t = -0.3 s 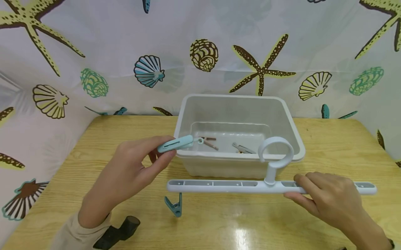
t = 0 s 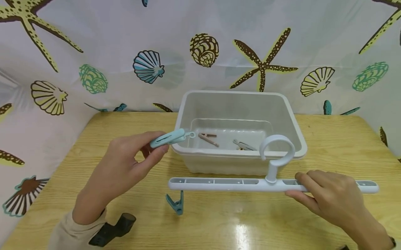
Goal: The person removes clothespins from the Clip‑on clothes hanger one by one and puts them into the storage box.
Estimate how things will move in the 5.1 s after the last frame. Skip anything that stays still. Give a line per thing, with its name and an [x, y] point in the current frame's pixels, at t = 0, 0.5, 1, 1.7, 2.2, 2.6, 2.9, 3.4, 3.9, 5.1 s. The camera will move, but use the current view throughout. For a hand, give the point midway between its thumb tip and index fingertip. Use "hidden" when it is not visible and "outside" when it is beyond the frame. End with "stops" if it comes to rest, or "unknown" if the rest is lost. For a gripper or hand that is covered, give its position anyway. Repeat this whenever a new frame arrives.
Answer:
white clip-on clothes hanger: [271, 185] [271, 184] [269, 186] [272, 184] [275, 182] stops
light blue clothespin: [170, 138] [182, 134] [197, 127] [205, 146] stops
dark teal clothespin: [176, 204] [175, 204] [174, 206] [176, 203] [178, 198] [181, 196] [181, 196] [166, 184] [162, 179] [157, 179]
left hand: [162, 144] [170, 140] [181, 118] [162, 156] [170, 184] [177, 192] [179, 192] [164, 180] [164, 173] [161, 174]

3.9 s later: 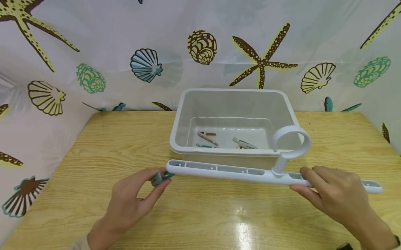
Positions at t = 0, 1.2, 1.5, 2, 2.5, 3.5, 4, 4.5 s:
white clip-on clothes hanger: [276, 177] [274, 179] [271, 176] [274, 181] [273, 180] [271, 177] [270, 178] [267, 178]
dark teal clothespin: [160, 179] [155, 179] [164, 174] [151, 174] [155, 175] [138, 165] [164, 138] [188, 130]
left hand: [161, 173] [159, 174] [160, 174] [152, 167] [151, 169] [135, 165] [161, 143] [175, 136]
right hand: [279, 176] [278, 180] [272, 179] [275, 183] [275, 182] [274, 175] stops

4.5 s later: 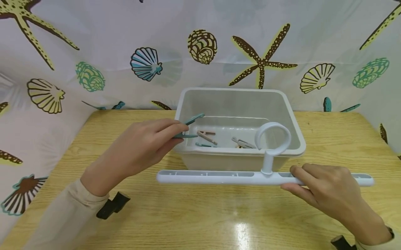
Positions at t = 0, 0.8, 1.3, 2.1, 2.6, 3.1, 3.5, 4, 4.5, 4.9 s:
white clip-on clothes hanger: [266, 178] [267, 179] [267, 179] [268, 179] [265, 181] [261, 185] [253, 192] [243, 208] [234, 211] [234, 214]
dark teal clothespin: [187, 129] [191, 119] [198, 113] [207, 142] stops
left hand: [175, 136] [181, 127] [188, 121] [190, 118] [191, 146] [189, 181] [183, 189] [176, 203] [171, 206] [173, 207]
right hand: [270, 175] [271, 177] [271, 178] [271, 177] [270, 179] [266, 183] [259, 188] [250, 201] [248, 207] [248, 209]

